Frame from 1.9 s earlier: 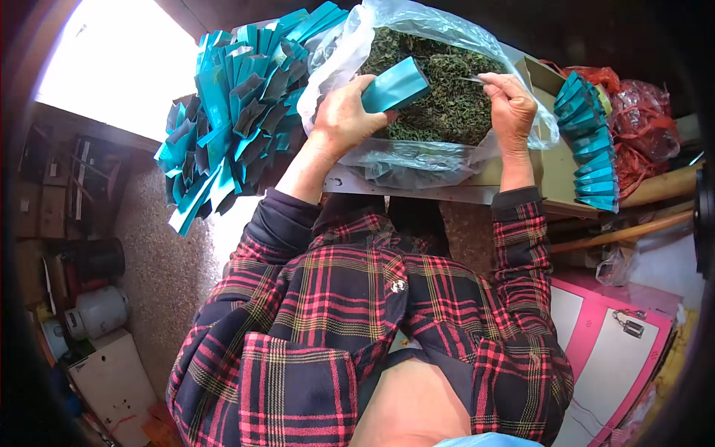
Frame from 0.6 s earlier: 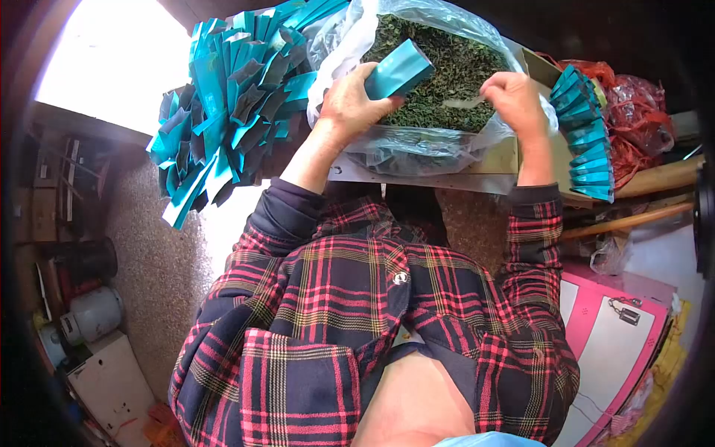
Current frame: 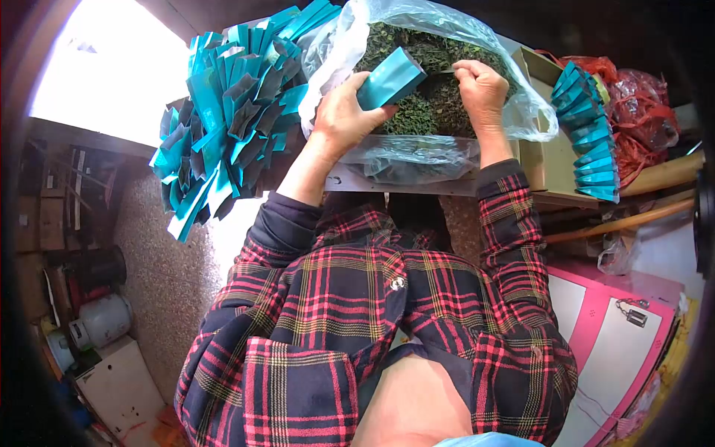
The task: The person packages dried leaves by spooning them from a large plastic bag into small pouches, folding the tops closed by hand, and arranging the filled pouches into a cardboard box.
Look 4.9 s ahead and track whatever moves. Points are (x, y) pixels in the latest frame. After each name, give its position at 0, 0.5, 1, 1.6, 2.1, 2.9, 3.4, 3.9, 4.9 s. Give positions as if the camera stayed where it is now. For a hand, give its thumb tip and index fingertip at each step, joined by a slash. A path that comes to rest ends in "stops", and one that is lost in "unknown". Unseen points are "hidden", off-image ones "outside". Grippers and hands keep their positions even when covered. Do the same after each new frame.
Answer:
clear plastic spoon: (442, 73) (462, 65) (445, 79) (474, 62) (434, 90) (437, 70) (463, 63) (452, 73) (465, 87)
teal foil pouch: (390, 79) (394, 83) (406, 88) (394, 81) (379, 73) (379, 74) (392, 80) (414, 84) (385, 73)
left hand: (393, 111)/(372, 77) (395, 116)/(379, 84) (403, 119)/(388, 81) (400, 116)/(375, 76) (390, 107)/(368, 74) (388, 107)/(368, 77) (394, 111)/(367, 72) (415, 116)/(396, 74) (393, 105)/(371, 72)
right hand: (460, 66)/(455, 61) (482, 66)/(477, 60) (464, 71)/(456, 68) (500, 51)/(494, 49) (448, 76)/(443, 80) (457, 68)/(452, 64) (485, 62)/(479, 58) (466, 60)/(463, 59) (487, 71)/(482, 70)

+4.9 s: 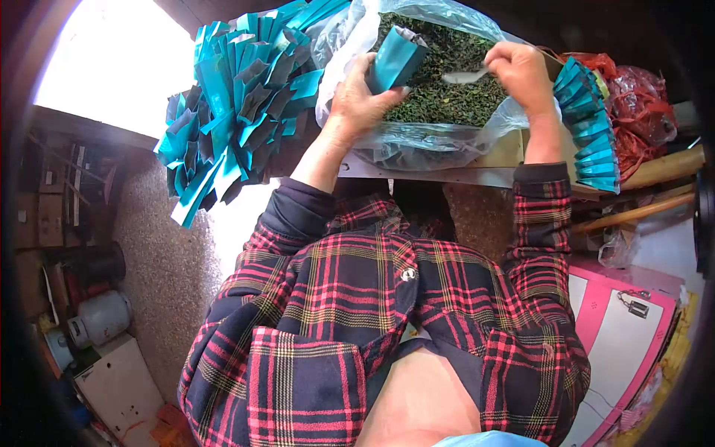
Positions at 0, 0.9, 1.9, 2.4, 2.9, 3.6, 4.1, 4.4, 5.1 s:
clear plastic spoon: (473, 76) (453, 57) (456, 32) (479, 39) (444, 94) stops
teal foil pouch: (394, 61) (397, 64) (411, 66) (410, 65) (416, 67) (441, 55) (436, 63) (439, 63) (432, 64)
left hand: (402, 92)/(381, 60) (399, 96)/(377, 61) (419, 100)/(393, 56) (417, 97)/(391, 56) (424, 97)/(397, 56) (414, 76)/(398, 66) (422, 85)/(403, 67) (420, 86)/(404, 66) (435, 100)/(415, 56)
right hand: (493, 61)/(488, 60) (478, 56)/(472, 53) (469, 19)/(468, 23) (505, 34)/(498, 30) (465, 71)/(470, 50) (476, 56)/(478, 53) (465, 63)/(467, 57) (471, 66)/(473, 59) (473, 61)/(469, 43)

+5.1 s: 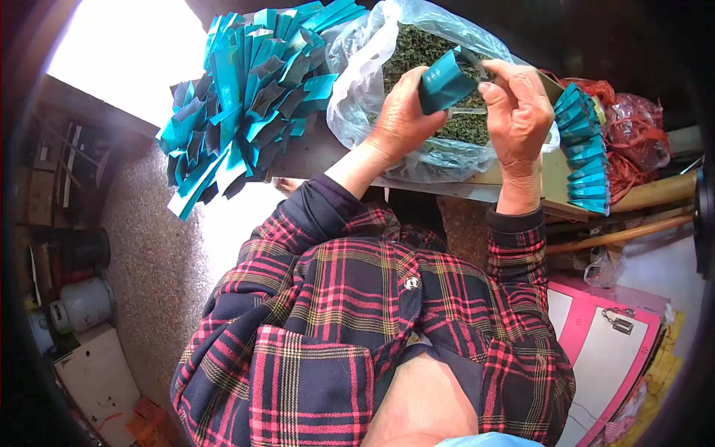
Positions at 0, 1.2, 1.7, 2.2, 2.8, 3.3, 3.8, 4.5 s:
teal foil pouch: (447, 82) (449, 92) (479, 122) (612, 156) (585, 145) (582, 139) stops
left hand: (444, 116)/(430, 72) (449, 122)/(448, 81) (466, 152)/(471, 108) (517, 155)/(528, 112) (559, 113)/(563, 125) (560, 118)/(563, 124) (556, 122)/(560, 126) (564, 117)/(566, 120)
right hand: (488, 83)/(487, 66) (477, 99)/(479, 86) (518, 128)/(515, 119) (631, 172)/(632, 169) (597, 147)/(597, 147) (592, 140)/(592, 142) stops

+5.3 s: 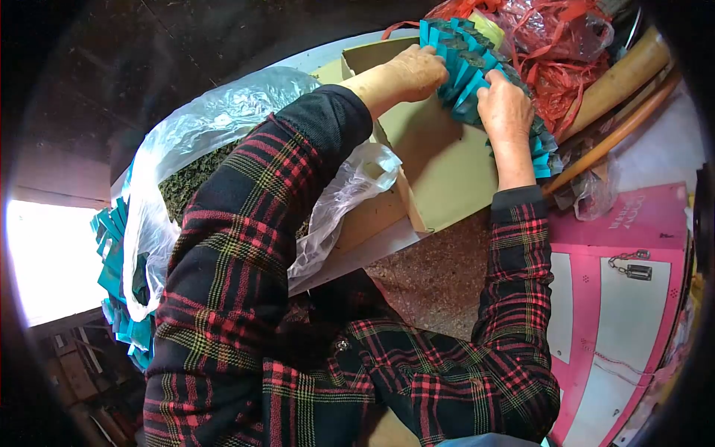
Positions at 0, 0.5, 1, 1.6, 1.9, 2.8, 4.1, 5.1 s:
teal foil pouch: hidden hidden hidden hidden hidden hidden (55, 281) (210, 289)
left hand: (427, 83)/(430, 84) (430, 78)/(430, 79) (419, 80)/(428, 83) (427, 58)/(431, 55) (349, 200)/(357, 170) (95, 216)/(92, 206) unknown
right hand: (486, 88)/(489, 80) (486, 86)/(486, 73) (485, 91)/(488, 74) (499, 93)/(504, 76) (434, 149)/(438, 130) (363, 235)/(365, 222) (326, 261)/(318, 252) (248, 303)/(243, 311)

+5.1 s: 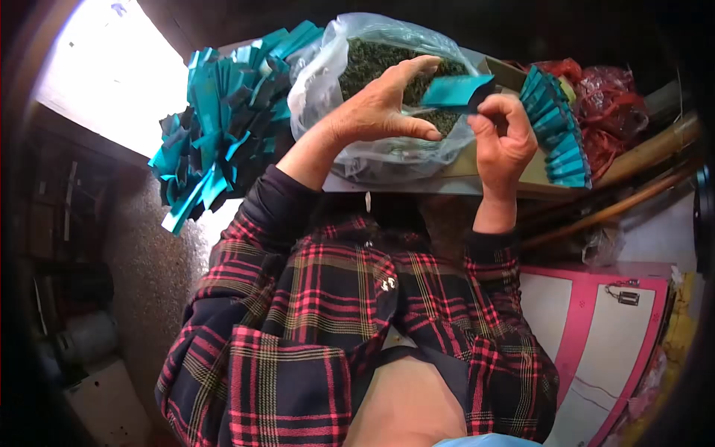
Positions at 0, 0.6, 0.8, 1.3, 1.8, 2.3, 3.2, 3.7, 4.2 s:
clear plastic spoon: hidden hidden hidden hidden hidden hidden (393, 110) (409, 94) (409, 83)
teal foil pouch: (456, 93) (434, 97) (432, 95) (420, 114) (414, 119) (387, 119) (338, 84) (343, 83) (356, 91)
left hand: (436, 139)/(438, 60) (418, 118)/(424, 73) (411, 110)/(415, 68) (416, 140)/(423, 100) (399, 137)/(413, 128) (382, 146)/(390, 121) (342, 115)/(348, 94) (345, 111)/(348, 96) (363, 117)/(353, 95)
right hand: (473, 114)/(481, 110) (464, 118)/(474, 106) (459, 112)/(460, 91) (434, 133)/(423, 121) (426, 144)/(425, 134) (432, 140)/(418, 120) (414, 103)/(411, 101) (418, 90)/(424, 95) (423, 83)/(418, 78)

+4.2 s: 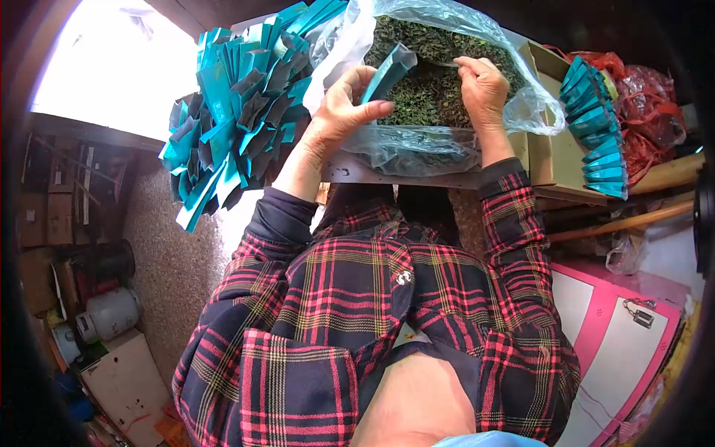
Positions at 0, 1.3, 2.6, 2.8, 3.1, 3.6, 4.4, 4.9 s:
clear plastic spoon: (446, 65) (430, 61) (452, 58) (461, 59) (456, 69) (446, 80) (431, 95) (445, 71)
teal foil pouch: (387, 76) (401, 82) (397, 78) (398, 78) (400, 79) (397, 80) (387, 71) (389, 73)
left hand: (394, 108)/(383, 79) (410, 113)/(385, 79) (408, 109)/(383, 81) (404, 106)/(383, 80) (407, 108)/(382, 80) (407, 114)/(382, 76) (397, 101)/(375, 74) (400, 103)/(379, 76)
right hand: (463, 67)/(458, 62) (456, 58)/(441, 55) (474, 57)/(467, 51) (485, 57)/(477, 52) (479, 63)/(473, 60) (421, 55)/(417, 58) (447, 82)/(442, 86) (461, 62)/(459, 60)

